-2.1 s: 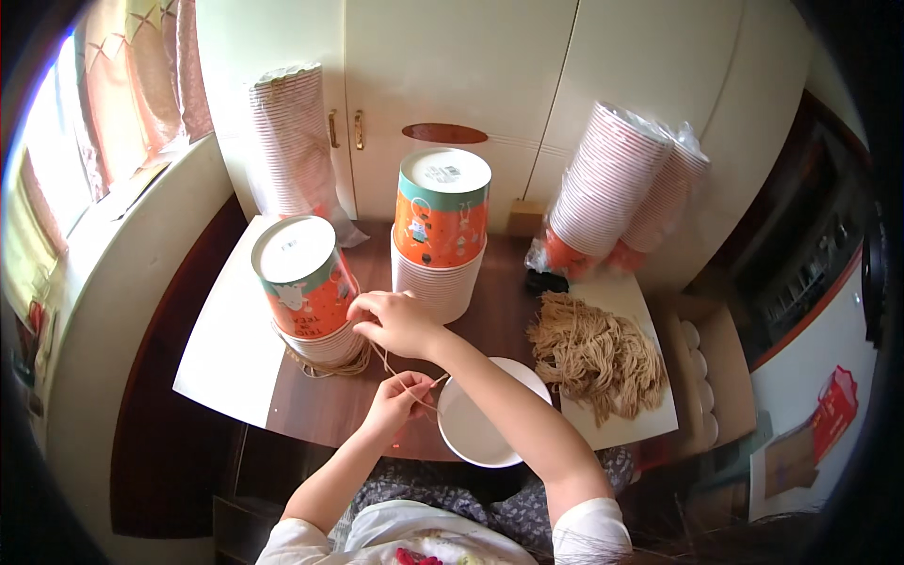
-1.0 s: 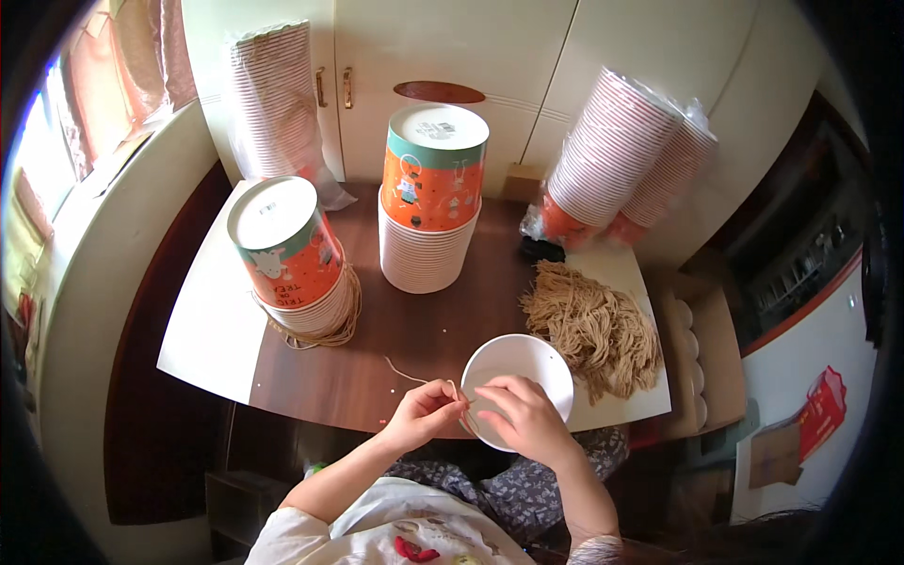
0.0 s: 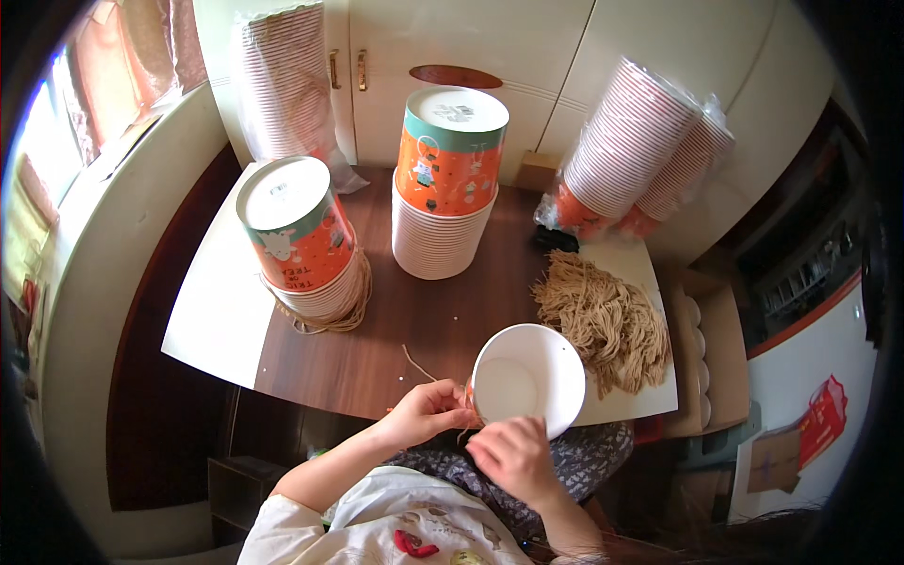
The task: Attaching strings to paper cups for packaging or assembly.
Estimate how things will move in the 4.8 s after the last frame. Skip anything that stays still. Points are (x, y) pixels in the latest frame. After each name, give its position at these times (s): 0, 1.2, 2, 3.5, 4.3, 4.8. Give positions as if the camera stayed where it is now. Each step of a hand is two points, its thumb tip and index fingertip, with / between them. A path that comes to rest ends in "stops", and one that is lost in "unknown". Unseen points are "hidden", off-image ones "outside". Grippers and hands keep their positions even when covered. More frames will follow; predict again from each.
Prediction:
orange paper cup with white interior: (525, 380) (499, 383) stops
tan twine string: (463, 424) (468, 413) (470, 415) (468, 415) (469, 414) (480, 415)
left hand: (468, 413)/(468, 409) (473, 426)/(471, 413) (473, 424)/(473, 416) (472, 419)/(482, 422) (474, 421)/(482, 422) (482, 426)/(483, 423)
right hand: (472, 444)/(481, 438) (482, 418)/(495, 407) (483, 415)/(496, 405) (486, 424)/(486, 419) (489, 420)/(493, 416) (493, 416)/(494, 413)

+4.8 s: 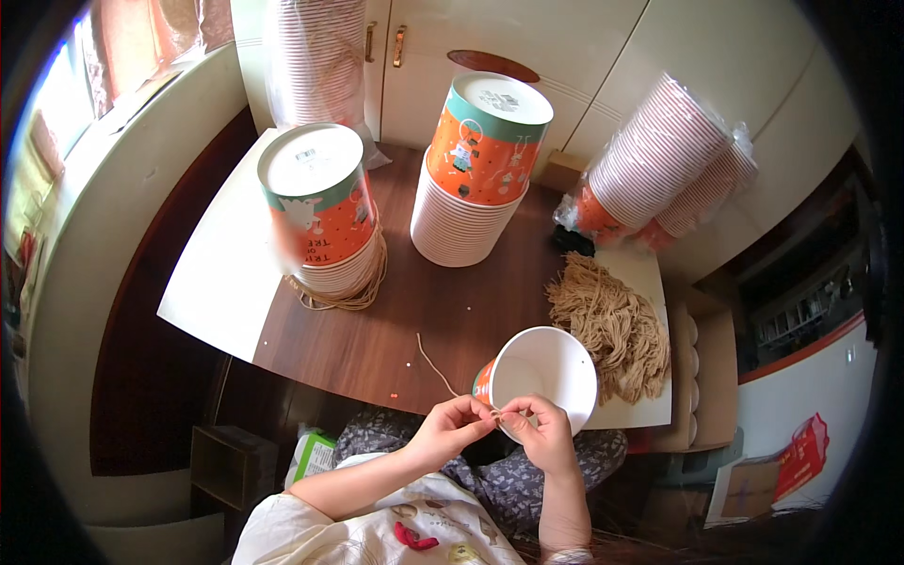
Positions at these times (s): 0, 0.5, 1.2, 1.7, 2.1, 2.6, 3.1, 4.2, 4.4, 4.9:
left hand: (489, 422)/(491, 419) (495, 416)/(498, 413) (495, 415)/(500, 409) (493, 416)/(502, 417) (496, 415)/(503, 420) (488, 415)/(490, 413) (480, 411)/(475, 410) (488, 403)/(491, 406) stops
right hand: (503, 413)/(504, 410) (508, 409)/(509, 406) (509, 408)/(505, 406) (502, 407)/(506, 406) (502, 408)/(504, 406) (496, 398)/(492, 403) (490, 398)/(495, 395) (499, 406)/(500, 401) stops

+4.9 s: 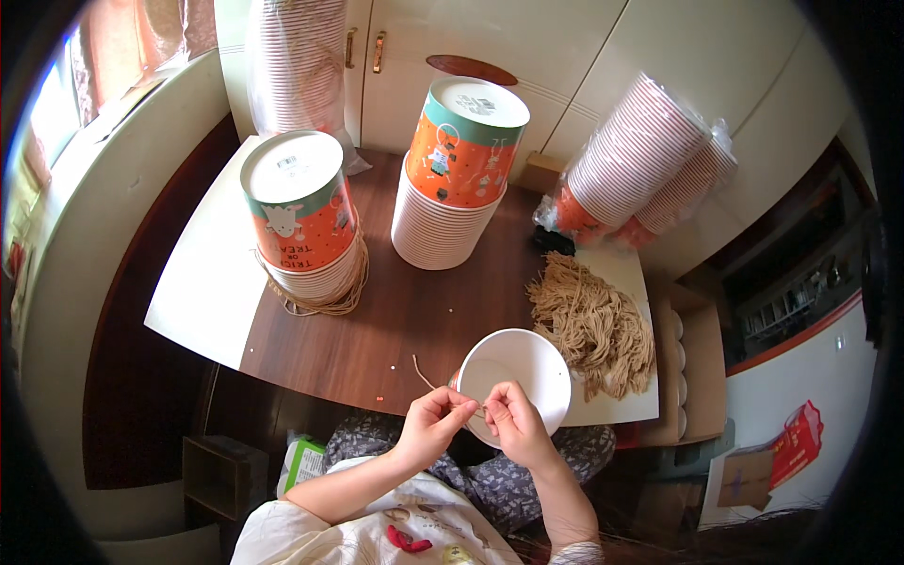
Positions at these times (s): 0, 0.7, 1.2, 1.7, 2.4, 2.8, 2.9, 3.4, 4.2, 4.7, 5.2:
orange paper cup with white interior: (513, 384) (513, 384) (512, 416) (516, 403) stops
left hand: (470, 404)/(471, 406) (476, 416)/(475, 413) (477, 414)/(477, 409) (476, 417)/(477, 411) (468, 413)/(466, 410) (471, 417)/(469, 413) (470, 417)/(467, 414) (467, 418)/(466, 416) (464, 420)/(461, 415) stops
right hand: (488, 401)/(487, 405) (497, 396)/(497, 400) (493, 401)/(495, 405) (493, 395)/(493, 398) (478, 416)/(480, 403) (482, 417)/(486, 410) (480, 417)/(485, 411) (483, 418)/(489, 413) stops

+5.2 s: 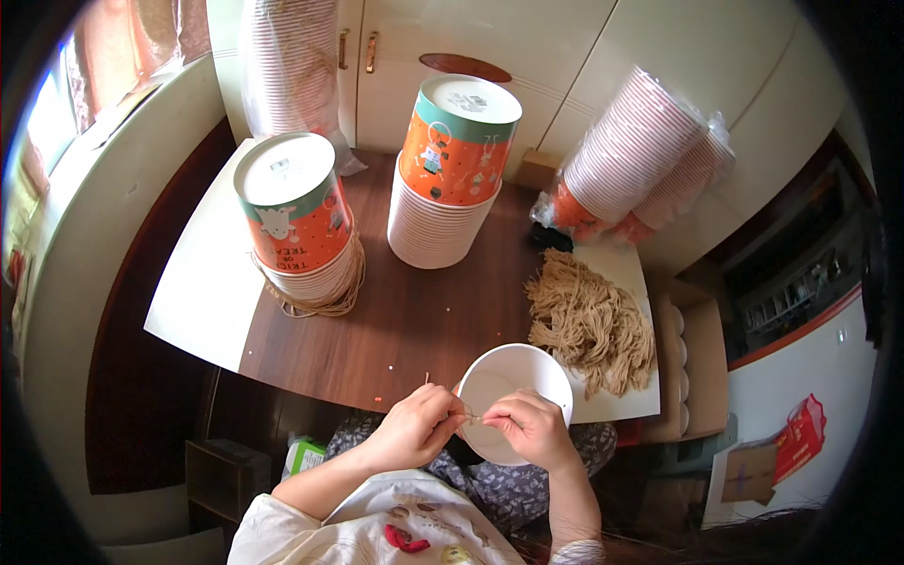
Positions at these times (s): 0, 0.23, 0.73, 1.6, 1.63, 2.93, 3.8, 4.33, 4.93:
orange paper cup with white interior: (514, 401) (514, 401) (515, 403) (514, 413) (515, 414) (557, 429) (557, 429) (557, 429) (521, 394)
tan twine string: (475, 418) (475, 417) (476, 414) (506, 364) (507, 365) (479, 355) (464, 344) (488, 343) (608, 336)
left hand: (458, 420)/(454, 417) (460, 425)/(457, 422) (456, 408)/(454, 408) (479, 388)/(476, 380) (479, 388)/(477, 380) (453, 399)/(446, 389) (435, 387)/(437, 378) (439, 382)/(439, 375) (462, 454)/(483, 434)
right hand: (487, 419)/(493, 414) (492, 415)/(495, 415) (492, 423)/(498, 404) (532, 347)/(527, 333) (533, 347)/(528, 332) (576, 315)/(593, 308) (558, 311)/(571, 292) (599, 304)/(605, 284) (690, 344)/(690, 315)

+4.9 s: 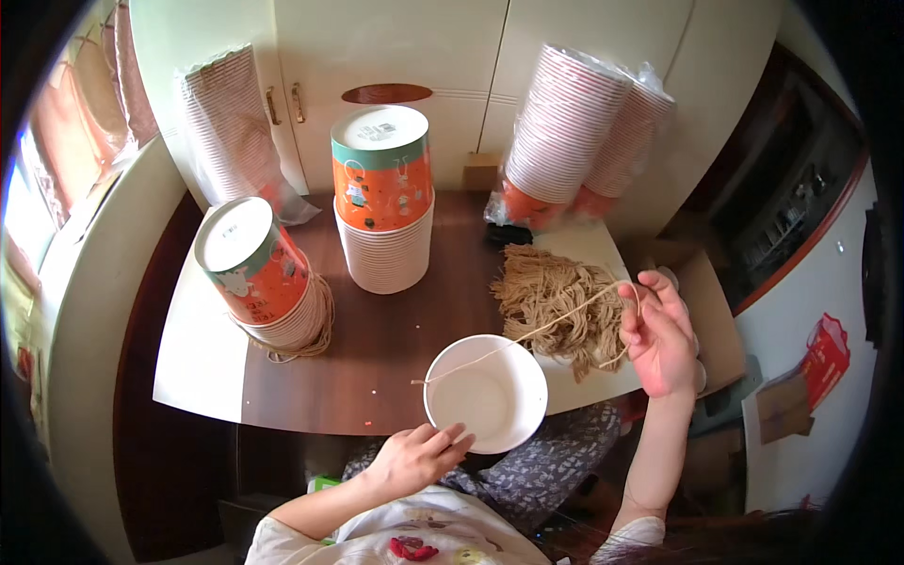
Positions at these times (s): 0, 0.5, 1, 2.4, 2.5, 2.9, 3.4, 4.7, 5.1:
orange paper cup with white interior: (484, 393) (477, 364) (468, 371) (468, 371) (468, 371) (476, 390) (482, 413) stops
tan twine string: (558, 319) (563, 400) (539, 413) (510, 406) (507, 401) (512, 402) (512, 436) stops
left hand: (453, 460)/(468, 437) (414, 371)/(430, 356) (500, 474)/(505, 459) (440, 445)/(432, 429) (420, 409)/(408, 401) (423, 413)/(414, 420) (420, 446)/(413, 445) stops
right hand: (648, 307)/(642, 276) (611, 424)/(611, 407) (577, 431)/(574, 417) (468, 457)/(470, 451) (468, 454)/(470, 447) (461, 434)/(463, 429) (437, 453)/(440, 449) stops

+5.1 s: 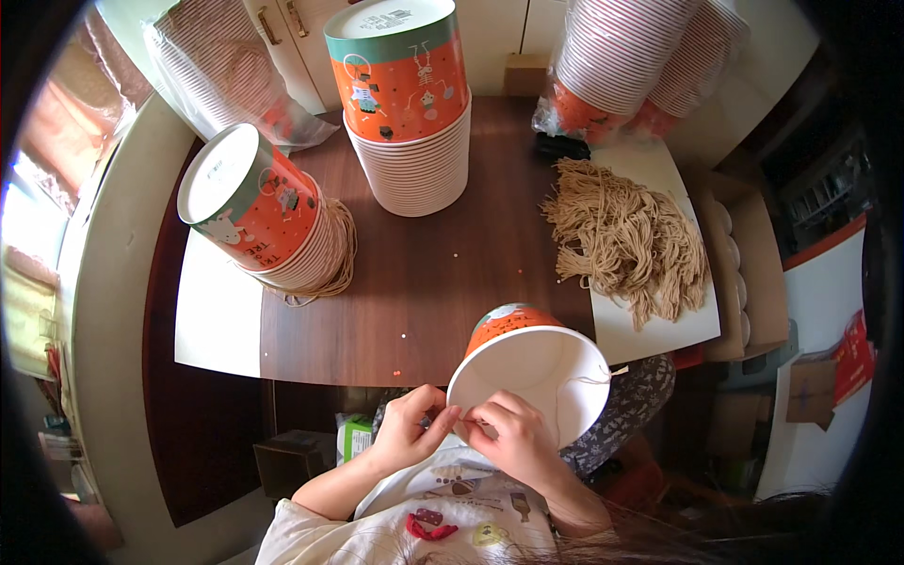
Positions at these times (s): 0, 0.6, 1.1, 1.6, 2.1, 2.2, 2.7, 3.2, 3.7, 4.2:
orange paper cup with white interior: (528, 377) (528, 377) (526, 371) (525, 364) (532, 344) (531, 346) (533, 341) (534, 355) stops
tan twine string: (558, 405) (558, 405) (559, 393) (560, 384) (458, 394) (457, 395) (454, 410) (498, 372) (502, 367) (528, 351)
left hand: (457, 410)/(448, 407) (457, 409)/(442, 410) (449, 409)/(443, 408) (455, 418)/(453, 409) (428, 399)/(428, 400) (420, 392)/(423, 394) (388, 379)/(393, 385) (474, 378)/(487, 362) (488, 374)/(494, 370) (509, 354)/(511, 348)
right hand: (466, 424)/(476, 420) (468, 427)/(471, 419) (465, 439)/(462, 419) (470, 431)/(469, 411) (489, 416)/(492, 379) (496, 412)/(496, 371) (498, 387)/(480, 361) (514, 372)/(495, 348) (506, 377)/(510, 360) (538, 357)/(537, 348)

